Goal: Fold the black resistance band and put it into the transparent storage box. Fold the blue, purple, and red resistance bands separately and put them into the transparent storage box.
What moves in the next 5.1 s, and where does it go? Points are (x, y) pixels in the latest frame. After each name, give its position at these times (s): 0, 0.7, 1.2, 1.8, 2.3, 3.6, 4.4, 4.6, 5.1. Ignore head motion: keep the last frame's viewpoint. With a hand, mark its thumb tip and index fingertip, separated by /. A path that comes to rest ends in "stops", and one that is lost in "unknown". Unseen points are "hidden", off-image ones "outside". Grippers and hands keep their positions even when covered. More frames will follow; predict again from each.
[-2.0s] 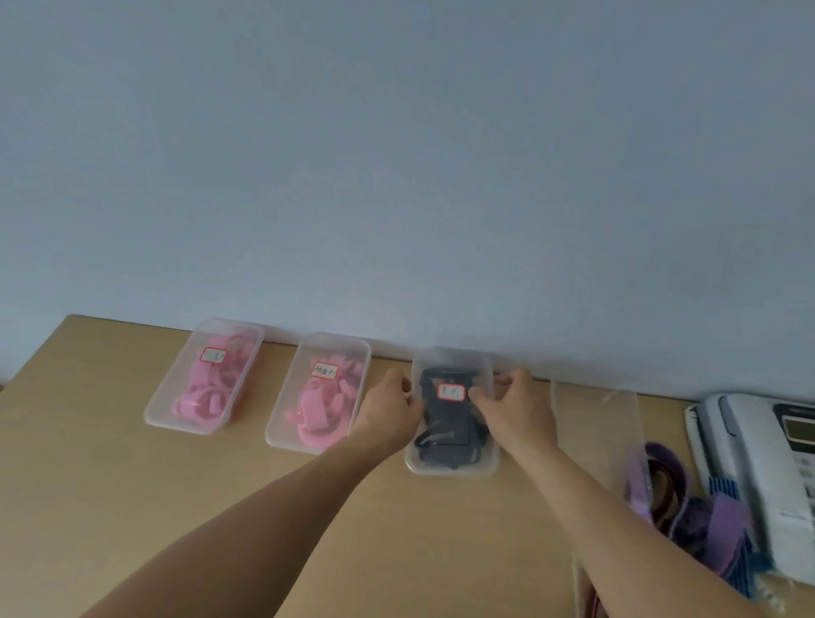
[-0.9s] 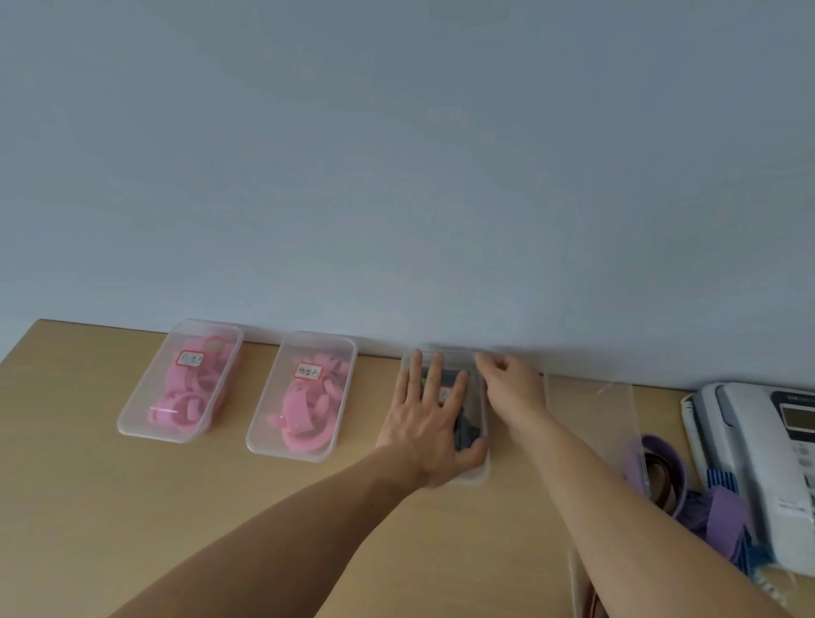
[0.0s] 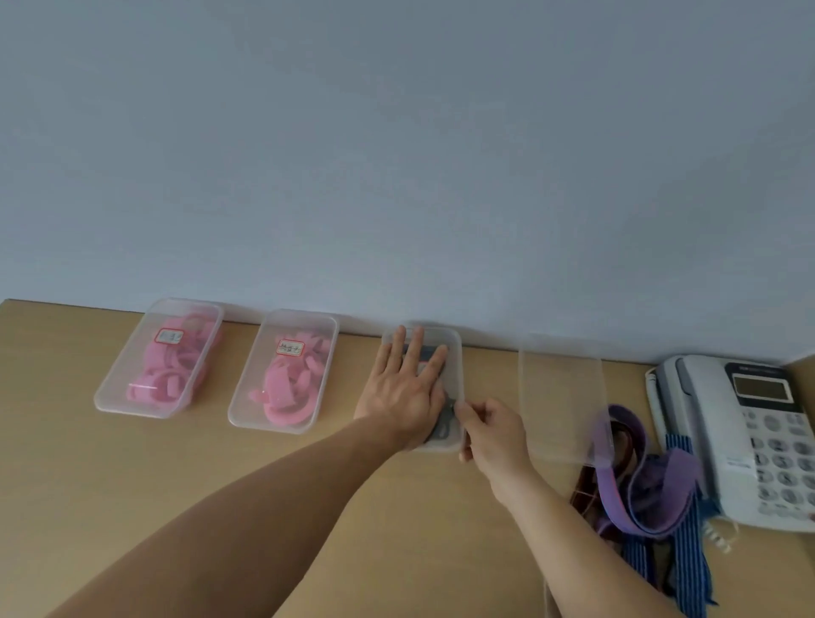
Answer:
blue striped resistance band with hooks: (681, 542) (681, 542) (681, 542) (681, 542) (647, 563) outside (646, 530) (617, 527) (613, 531)
transparent box lid with label: (423, 387) (428, 391) (441, 409) stops
left hand: (442, 377)/(441, 338) (451, 390)/(432, 352) (446, 393)/(429, 351) (622, 540)/(638, 514) (686, 593)/(675, 572) outside (707, 521)/(763, 520) (665, 502)/(696, 499) (697, 512)/(709, 523)
right hand: (458, 405)/(459, 421) (460, 433)/(458, 440) (478, 433)/(479, 442) (711, 613)/(684, 565) outside outside (705, 526)/(679, 460) (702, 482)/(702, 489) (734, 484)/(753, 505)

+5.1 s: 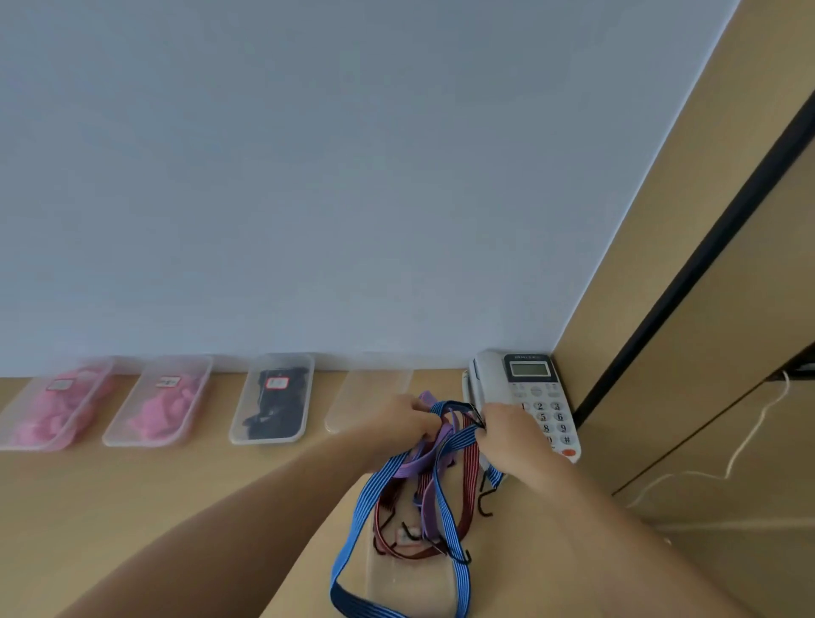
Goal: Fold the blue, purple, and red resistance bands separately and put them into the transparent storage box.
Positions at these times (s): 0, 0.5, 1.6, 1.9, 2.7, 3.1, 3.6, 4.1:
blue striped resistance band with hooks: (427, 491) (435, 478) (447, 414) (460, 416) (463, 387) (459, 353) (451, 357) (445, 354)
left hand: (430, 433)/(431, 435) (441, 398)/(433, 411) (439, 330)/(424, 301) (433, 328)/(449, 296) (422, 315)/(427, 321) (426, 284)/(443, 287) (428, 299)/(447, 309) (406, 284)/(424, 291)
right hand: (481, 425)/(487, 433) (467, 401)/(468, 390) (474, 311)/(464, 326) (462, 306)/(449, 344) (410, 362)/(429, 319) (445, 320)/(431, 318) (434, 328)/(419, 351) (432, 346)/(421, 373)

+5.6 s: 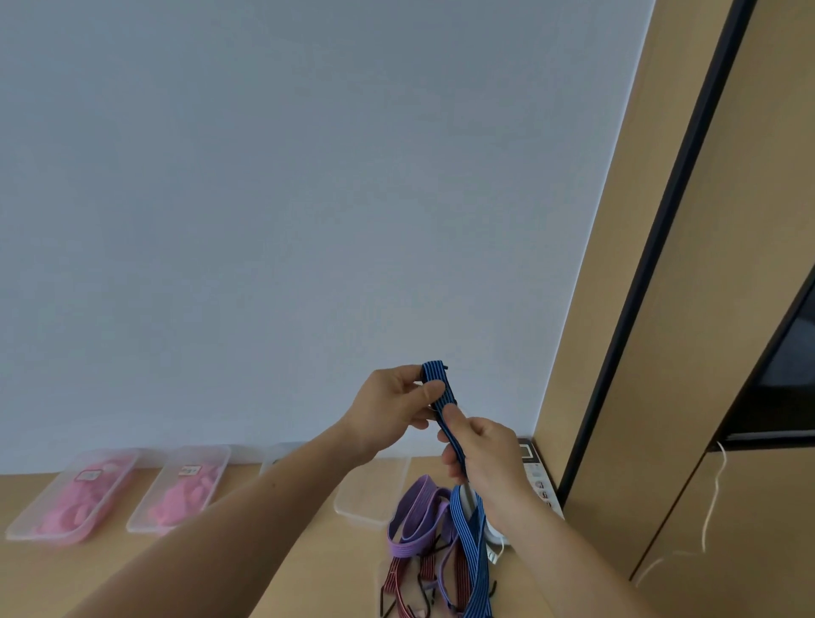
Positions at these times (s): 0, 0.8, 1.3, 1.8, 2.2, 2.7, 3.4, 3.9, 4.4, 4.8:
blue striped resistance band with hooks: (452, 433) (464, 459) (464, 424) (449, 423) (471, 446) (467, 424) (475, 430) (470, 420) (466, 406) (464, 388)
left hand: (435, 382)/(446, 383) (415, 406)/(453, 374) (450, 380)/(458, 383) (428, 374)/(432, 364) (431, 399)/(457, 377) (461, 372)/(469, 407) (457, 389)/(467, 362) (430, 394)/(450, 349) (460, 389)/(454, 369) (450, 366)/(457, 355)
right hand: (446, 406)/(438, 440) (457, 388)/(438, 419) (454, 399)/(449, 423) (449, 407)/(437, 431) (469, 375)/(439, 416) (465, 390)/(450, 412) (479, 393)/(456, 427) (466, 399)/(451, 419) (462, 404)/(459, 425) (470, 406)/(461, 429)

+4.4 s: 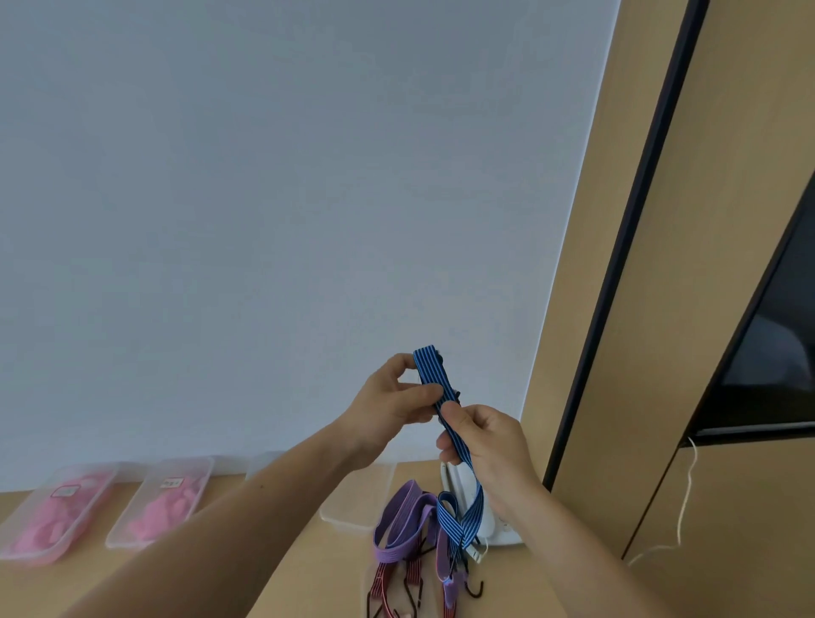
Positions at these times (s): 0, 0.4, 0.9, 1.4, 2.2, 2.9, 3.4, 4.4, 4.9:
blue striped resistance band with hooks: (446, 408) (443, 390) (450, 416) (438, 404) (458, 424) (447, 396) (454, 417) (441, 397) (452, 419)
left hand: (440, 391)/(434, 372) (430, 369)/(436, 358) (415, 392)/(439, 371) (435, 375)/(447, 395) (432, 401)/(446, 376) (443, 387)/(441, 364) (430, 400)/(442, 370) (439, 388)/(435, 371) (431, 409)/(443, 378)
right hand: (442, 405)/(439, 426) (450, 407)/(442, 430) (454, 371)/(427, 417) (445, 396)/(427, 417) (461, 382)/(434, 423) (447, 400)/(441, 429) (466, 382)/(437, 426) (449, 408)/(442, 438) (464, 380)/(434, 427)

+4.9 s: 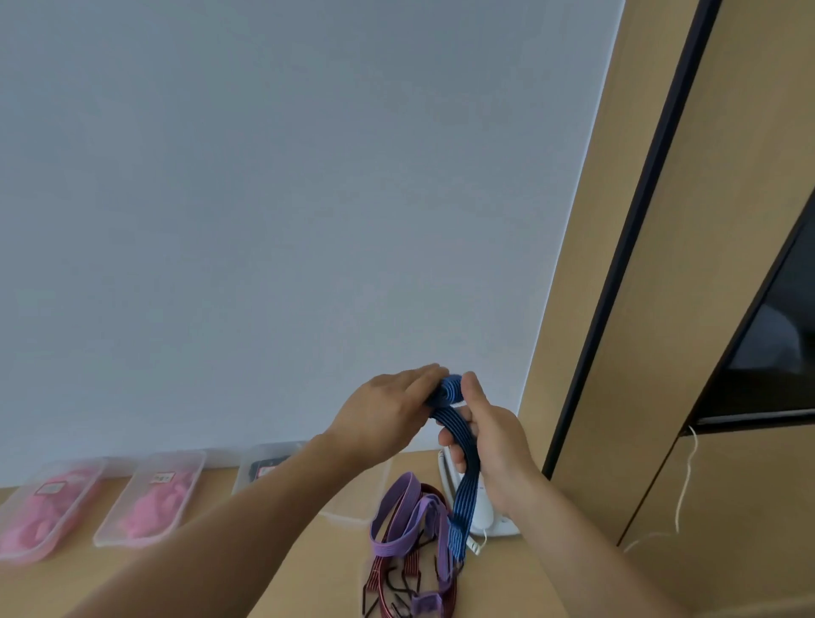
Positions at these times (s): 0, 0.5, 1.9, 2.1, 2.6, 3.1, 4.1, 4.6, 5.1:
blue striped resistance band with hooks: (452, 414) (442, 399) (437, 396) (444, 407) (453, 399) (436, 380) (449, 394) (464, 407) (444, 404)
left hand: (429, 403)/(442, 371) (424, 372)/(431, 373) (433, 381)/(424, 353) (432, 401)/(432, 371) (436, 394)/(430, 354) (438, 371)/(430, 362) (436, 404)/(443, 364) (438, 412)/(461, 389) (443, 402)/(438, 402)
right hand: (464, 374)/(433, 423) (447, 395)/(434, 411) (449, 394)/(433, 423) (458, 382)/(430, 426) (461, 398)/(440, 405) (448, 412)/(437, 424) (461, 379)/(426, 410) (463, 406)/(453, 415) (456, 407)/(455, 426)

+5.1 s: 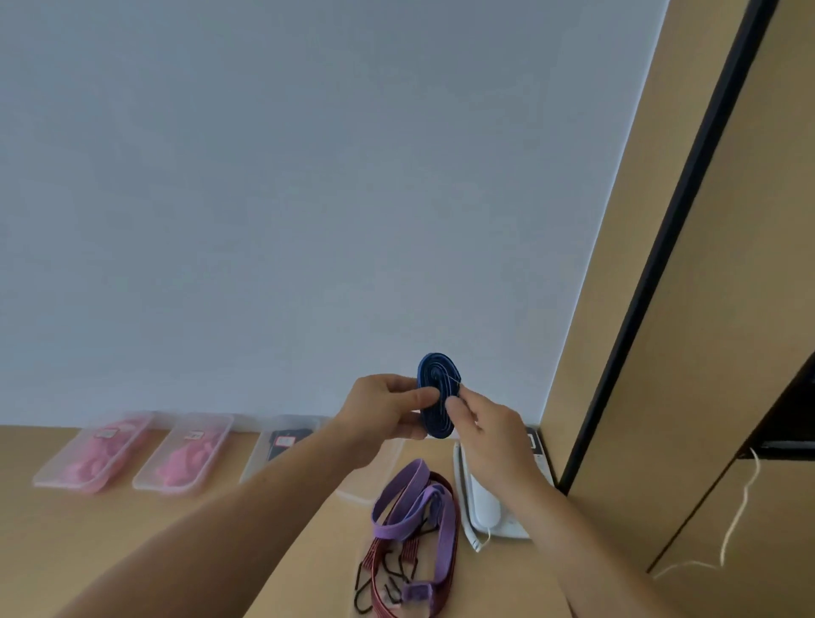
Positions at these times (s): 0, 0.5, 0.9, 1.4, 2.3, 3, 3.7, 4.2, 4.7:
blue striped resistance band with hooks: (438, 395) (378, 410) (364, 432) (360, 445) (359, 452) (359, 453) (362, 454) (355, 457) (355, 449)
left hand: (436, 392)/(434, 393) (373, 408)/(386, 416) (340, 429)/(335, 434) (344, 451)/(339, 457) (337, 451)/(344, 461) (352, 451)/(370, 436) (352, 456)/(369, 436) (346, 443)/(364, 436) (349, 443)/(363, 434)
right hand: (450, 400)/(448, 419) (376, 409)/(380, 411) (369, 430)/(370, 444) (356, 444)/(362, 455) (360, 451)/(364, 445) (362, 456)/(364, 450) (367, 458)/(373, 447) (353, 459)/(361, 452) (347, 460)/(354, 445)

